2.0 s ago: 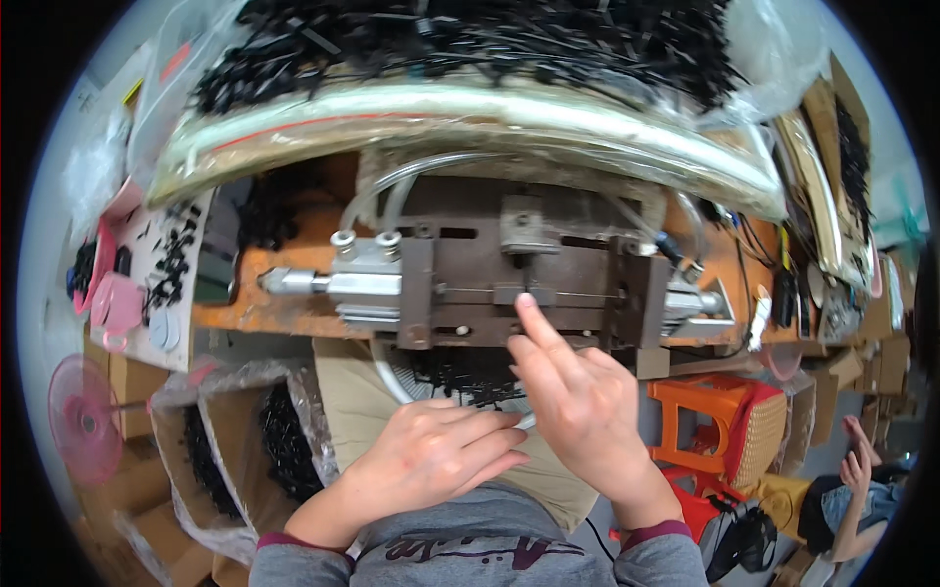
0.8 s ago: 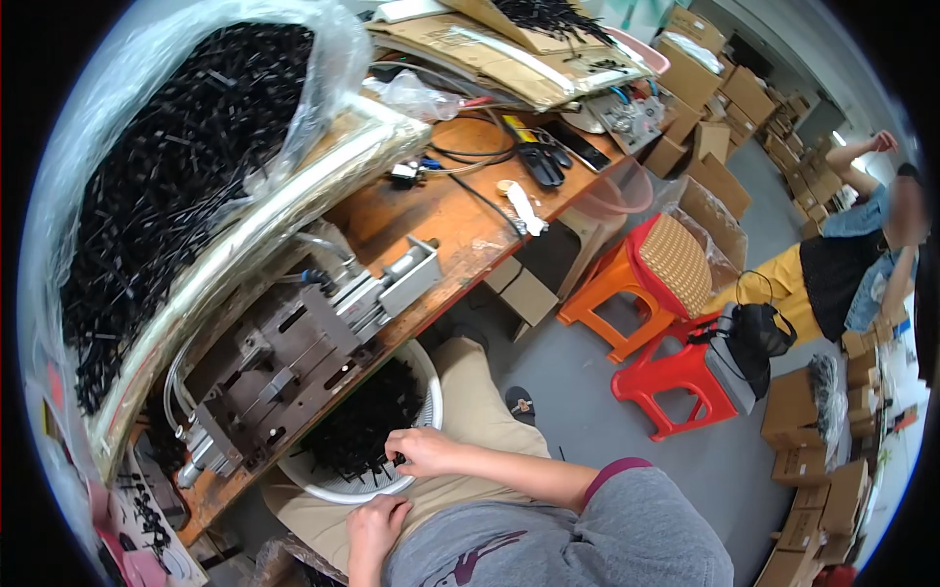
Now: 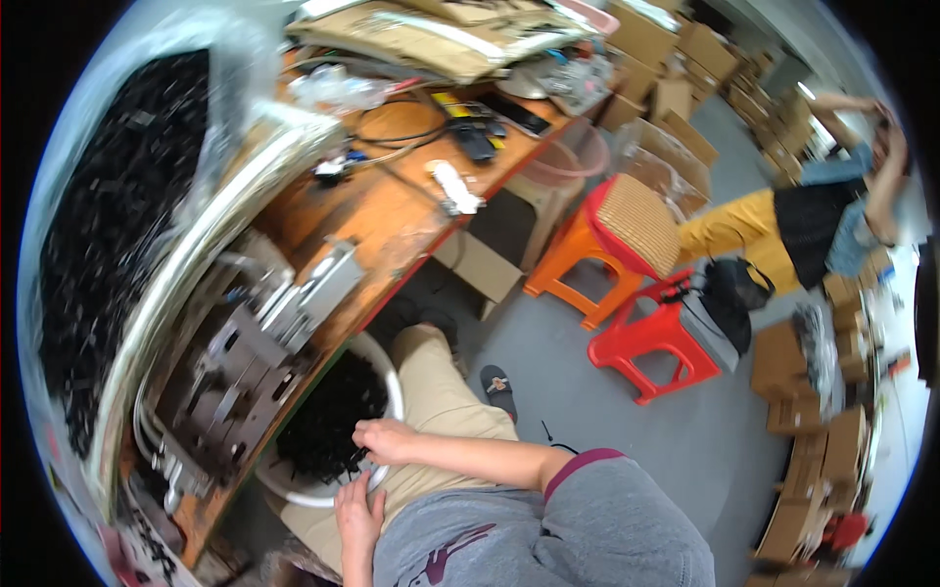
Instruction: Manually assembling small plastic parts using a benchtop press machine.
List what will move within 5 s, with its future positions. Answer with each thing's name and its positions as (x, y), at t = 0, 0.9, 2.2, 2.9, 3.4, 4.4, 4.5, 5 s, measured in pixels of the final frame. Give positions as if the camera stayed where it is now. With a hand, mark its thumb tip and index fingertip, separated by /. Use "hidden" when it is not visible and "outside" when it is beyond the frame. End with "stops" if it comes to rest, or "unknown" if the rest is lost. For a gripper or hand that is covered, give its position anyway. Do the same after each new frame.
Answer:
bunch of black plastic wands: hidden hidden (120, 223) (245, 304) (285, 362) (285, 411) (289, 417) (278, 439)
black plastic wand: hidden hidden hidden (241, 418) (239, 390) hidden hidden hidden
left hand: (382, 495)/(366, 474) (376, 491)/(362, 470) (271, 482)/(228, 460) (288, 469)/(257, 452) (287, 438)/(267, 426) (276, 461)/(252, 446) (278, 471)/(258, 455) (293, 475)/(258, 457)
right hand: (373, 455)/(366, 445) (133, 275)/(114, 257) (113, 244)/(124, 246) (235, 324)/(231, 329) (266, 375)/(243, 357) (282, 406)/(246, 390) (285, 411)/(249, 397) (261, 416)/(235, 405)

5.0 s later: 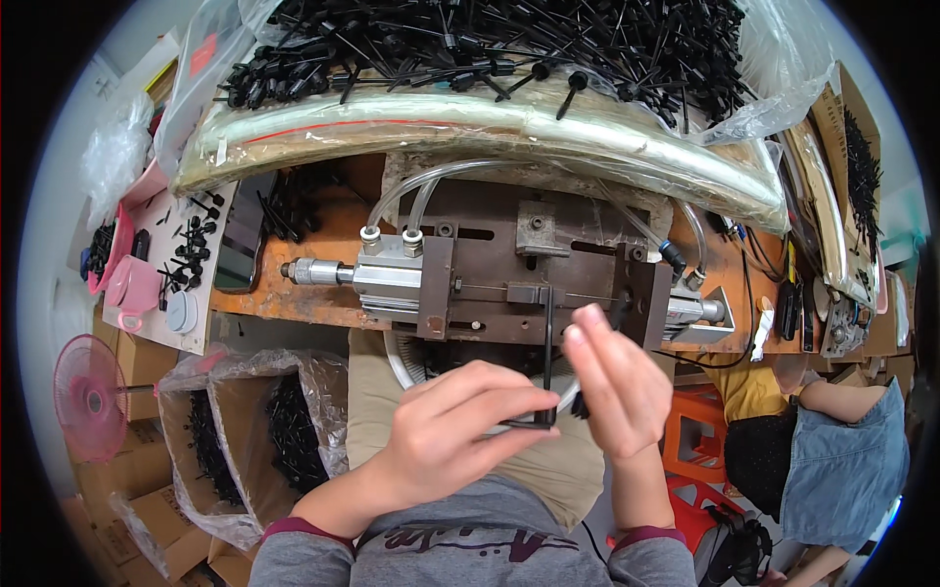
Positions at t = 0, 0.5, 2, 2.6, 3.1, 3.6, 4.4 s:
bunch of black plastic wands: (585, 399) (628, 382) (515, 397) (570, 410) (185, 32) hidden hidden
black plastic wand: (548, 360) (539, 284) hidden hidden hidden hidden hidden
black plastic wand: hidden hidden (441, 451) (506, 503) (469, 427) (429, 335) (549, 396)
left hand: (538, 427)/(552, 395) (523, 367)/(529, 341) (493, 462)/(497, 432) (534, 499)/(556, 469) (189, 39)/(187, 19) (432, 380)/(462, 294) (498, 469)/(523, 446)
right hand: (578, 356)/(576, 323) (585, 398)/(648, 313) (512, 407)/(503, 394) (619, 335)/(600, 343) (644, 356)/(621, 357) (564, 368)/(560, 345) (583, 344)/(559, 353)

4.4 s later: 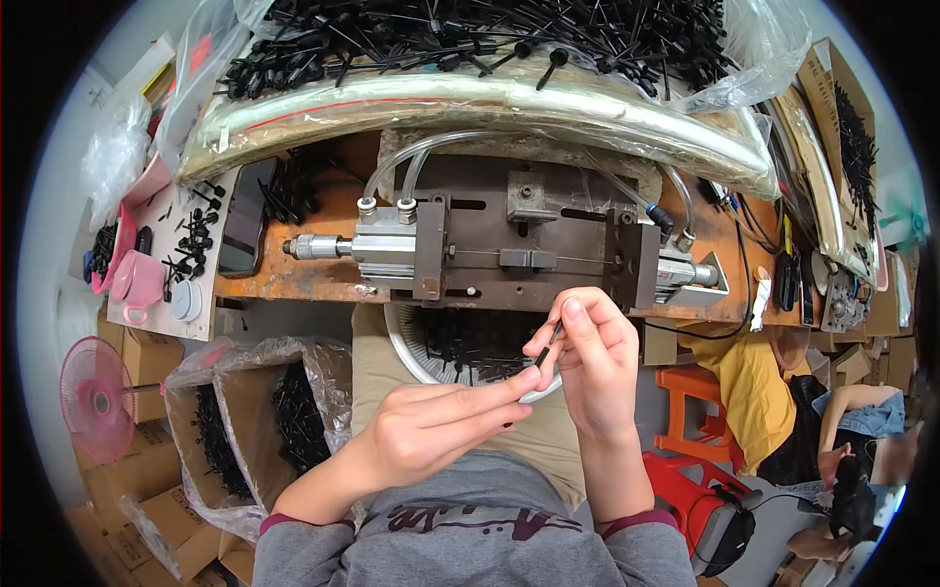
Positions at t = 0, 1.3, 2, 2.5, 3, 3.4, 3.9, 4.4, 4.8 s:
black plastic wand: (543, 355) (547, 325) (527, 247) (525, 247) hidden hidden hidden hidden hidden
black plastic wand: (552, 68) (552, 68) (552, 68) (557, 70) (522, 251) (529, 251) (531, 244) (525, 288) hidden
bunch of black plastic wands: hidden hidden hidden hidden hidden (601, 60) (625, 43) (638, 134) (641, 206)
left hand: (497, 434)/(520, 407) (510, 409)/(527, 381) (519, 334)/(525, 311) (529, 342)/(531, 272) (510, 334)/(522, 289) (525, 339)/(524, 315) (526, 333)/(525, 311) (530, 309)/(528, 254) (565, 275)/(564, 221)
right hand: (574, 303)/(551, 313) (543, 324)/(537, 319) (596, 232)/(608, 211) (627, 82)/(628, 66) (607, 110)/(605, 76) (610, 74)/(592, 39) (621, 58)/(614, 37) (627, 113)/(608, 130) (590, 210)/(595, 200)

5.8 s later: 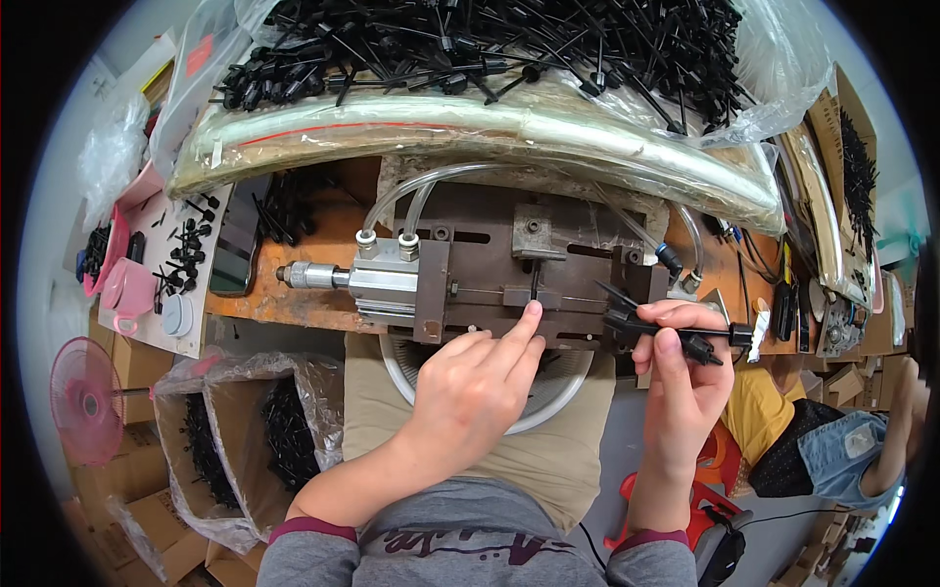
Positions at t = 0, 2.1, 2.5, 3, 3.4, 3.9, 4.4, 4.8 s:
bunch of black plastic wands: (673, 332) (660, 364) (633, 365) (663, 347) (642, 377) (596, 356) (649, 361) (581, 348)
black plastic wand: hidden (533, 286) (533, 312) hidden hidden hidden hidden hidden
black plastic wand: hidden hidden hidden (534, 309) (534, 289) (532, 314) hidden hidden
black plastic wand: hidden hidden hidden hidden hidden (573, 387) (536, 287) (534, 287)
left hand: (524, 368)/(531, 344) (522, 371)/(518, 357) (552, 426)/(576, 391) (529, 405)/(540, 369) (526, 372)/(528, 347) (554, 437)/(563, 401) (524, 373)/(528, 349) (523, 369)/(527, 349)
right hand: (661, 332)/(671, 312) (656, 365)/(675, 350) (625, 366)/(632, 353) (655, 359)/(672, 344) (617, 378)/(638, 377) (569, 397)/(575, 382) (593, 391)/(633, 361) (561, 401)/(571, 379)

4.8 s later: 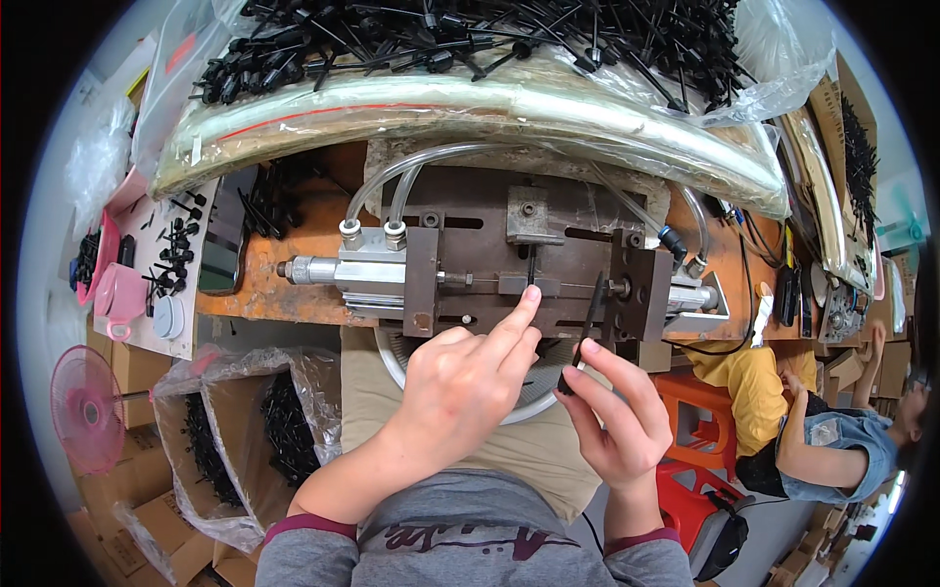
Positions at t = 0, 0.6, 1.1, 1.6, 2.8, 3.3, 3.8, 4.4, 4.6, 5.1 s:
bunch of black plastic wands: (582, 338) (534, 270) (537, 268) hidden hidden hidden hidden hidden hidden hidden
bunch of black plastic wands: hidden hidden hidden hidden (581, 48) (608, 22) (611, 261) (594, 341) (600, 342) (645, 346)
black plastic wand: hidden hidden hidden hidden hidden hidden hidden hidden (532, 349) (533, 271)
left hand: (521, 359)/(525, 338) (477, 448)/(453, 415) (237, 229)/(206, 210) (255, 217)/(207, 190) (428, 409)/(417, 390) (448, 419)/(446, 401) (534, 394)/(546, 339) (528, 418)/(553, 377) (521, 418)/(536, 374) (519, 364)/(526, 336)
right hand: (562, 393)/(572, 371) (539, 361)/(534, 338) (536, 357)/(539, 339) (521, 424)/(523, 401) (594, 59)/(590, 42) (612, 37)/(620, 33) (593, 246)/(574, 254) (592, 312)/(565, 323) (608, 311)/(580, 320) (632, 359)/(625, 332)

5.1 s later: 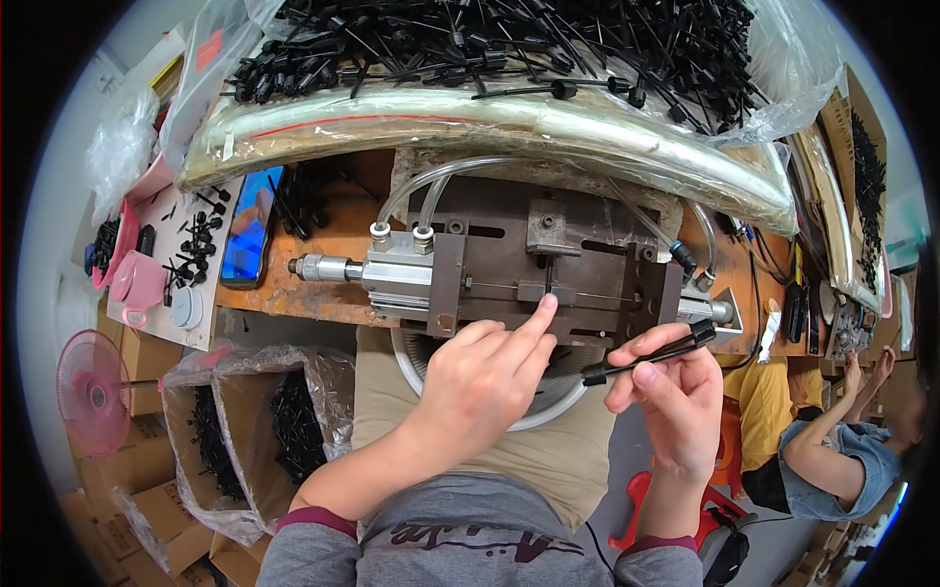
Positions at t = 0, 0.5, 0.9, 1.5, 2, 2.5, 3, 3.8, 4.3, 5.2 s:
bunch of black plastic wands: (654, 354) (631, 363) (660, 341) (628, 393) (556, 295) (551, 279) hidden hidden hidden hidden
black plastic wand: (549, 280) (545, 302) hidden hidden hidden hidden hidden hidden hidden hidden
black plastic wand: hidden hidden (550, 313) (548, 281) hidden hidden hidden hidden hidden hidden
black plastic wand: (532, 91) (532, 91) (532, 91) (532, 91) (532, 91) (532, 91) (534, 90) (568, 350) (571, 378) (558, 365)
left hand: (532, 369)/(540, 343) (547, 398)/(565, 368) (531, 403)/(544, 375) (532, 366)/(540, 346) (512, 450)/(519, 421) (523, 466)/(522, 436) (517, 469)/(511, 448) (525, 429)/(548, 403) (524, 459)/(543, 431) (528, 432)/(537, 402)
right hand: (641, 366)/(635, 340) (610, 369)/(612, 363) (710, 333)/(650, 321) (580, 417)/(619, 387) (543, 378)/(556, 358) (537, 364)/(545, 346) (546, 91)/(549, 81) (593, 325)/(566, 320) (593, 350)/(574, 355) (567, 363)/(556, 357)

